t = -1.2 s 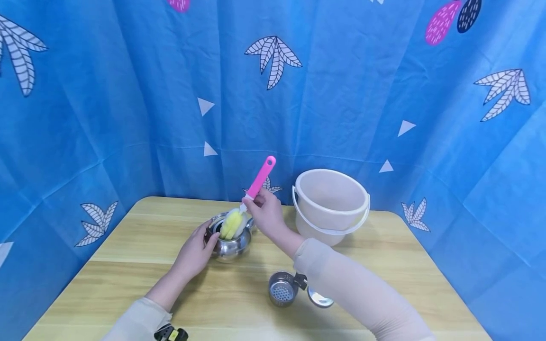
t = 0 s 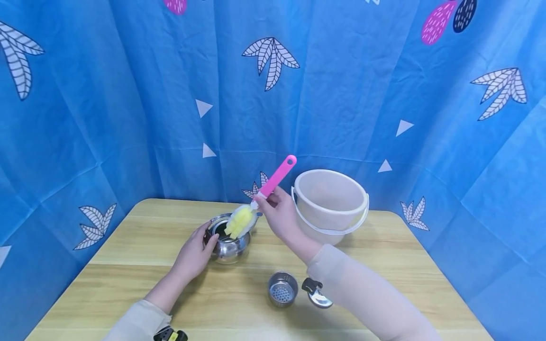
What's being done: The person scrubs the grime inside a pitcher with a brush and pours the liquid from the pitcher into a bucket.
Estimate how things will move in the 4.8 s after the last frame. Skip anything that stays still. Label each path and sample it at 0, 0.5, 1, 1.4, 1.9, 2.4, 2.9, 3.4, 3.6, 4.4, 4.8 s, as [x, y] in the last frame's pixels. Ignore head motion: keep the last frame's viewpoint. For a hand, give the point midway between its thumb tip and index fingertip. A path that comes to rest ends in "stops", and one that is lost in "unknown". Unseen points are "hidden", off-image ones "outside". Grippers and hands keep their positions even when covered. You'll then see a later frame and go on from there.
bottle brush with pink handle and yellow sponge head: [259, 197] [271, 196] [285, 203] [301, 207] [317, 214] [338, 218] [360, 218] [377, 219] [383, 218] [391, 222] [391, 224]
right hand: [253, 195] [264, 194] [277, 202] [293, 206] [309, 213] [332, 216] [353, 216] [369, 217] [375, 217] [385, 219] [387, 220]

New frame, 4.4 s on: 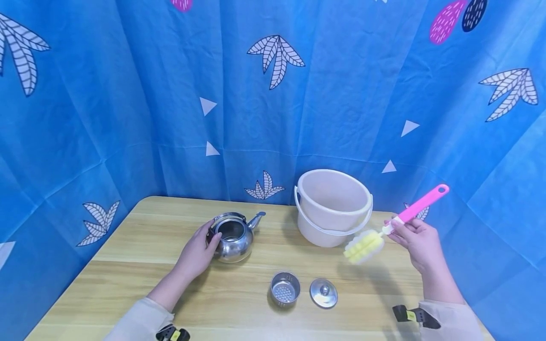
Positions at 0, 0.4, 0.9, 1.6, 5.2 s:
bottle brush with pink handle and yellow sponge head: [396, 224] [396, 226] [393, 231] [386, 238] hidden

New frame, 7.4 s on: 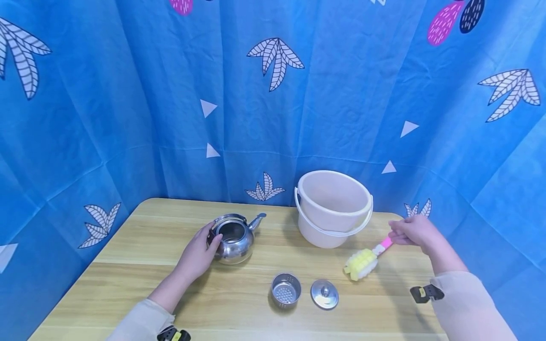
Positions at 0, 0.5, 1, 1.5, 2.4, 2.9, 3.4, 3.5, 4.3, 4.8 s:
right hand: [389, 228] [381, 223] [370, 222] [357, 223] [324, 219] [305, 216] [291, 220] [288, 220] [275, 223] [269, 221]

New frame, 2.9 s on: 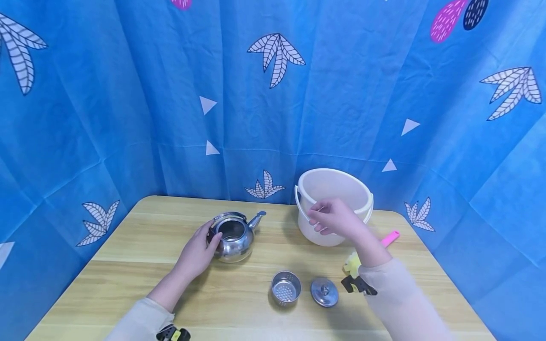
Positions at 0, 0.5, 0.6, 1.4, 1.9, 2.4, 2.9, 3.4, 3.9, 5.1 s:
right hand: [305, 215] [292, 218] [288, 218] [275, 221] [270, 220] [265, 222] [260, 224] [255, 226] [251, 229] [251, 231]

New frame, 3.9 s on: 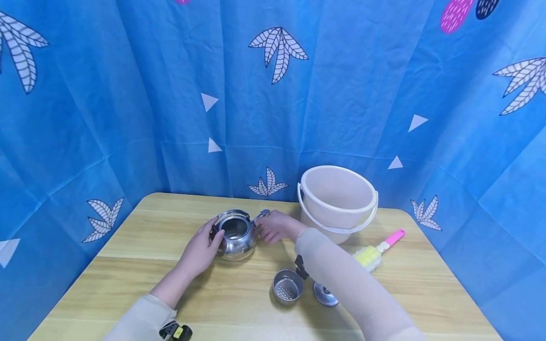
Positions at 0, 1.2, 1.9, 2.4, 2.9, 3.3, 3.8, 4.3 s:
stainless steel teapot-style pitcher: [235, 236] [238, 237] [243, 237] [245, 232] [248, 223] [249, 214] [256, 204] [260, 197]
left hand: [215, 223] [219, 225] [222, 223] [226, 216] [228, 206] [229, 198] [237, 186] [243, 178]
right hand: [253, 227] [253, 229] [258, 227] [261, 222] [263, 213] [264, 206] [272, 196] [279, 192]

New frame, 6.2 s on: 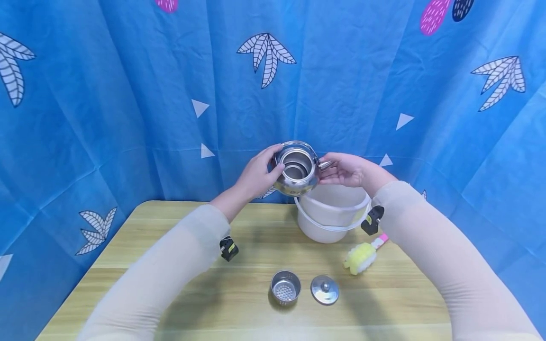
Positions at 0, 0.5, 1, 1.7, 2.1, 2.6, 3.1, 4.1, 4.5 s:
stainless steel teapot-style pitcher: [296, 170] [305, 167] [311, 167] [318, 168] [321, 170] [324, 170] [325, 170] [328, 170] [329, 168]
left hand: [280, 154] [290, 155] [296, 158] [302, 162] [305, 165] [308, 170] [309, 173] stops
right hand: [316, 164] [325, 160] [331, 161] [336, 163] [340, 165] [343, 166] [343, 169] [347, 171] [348, 169]

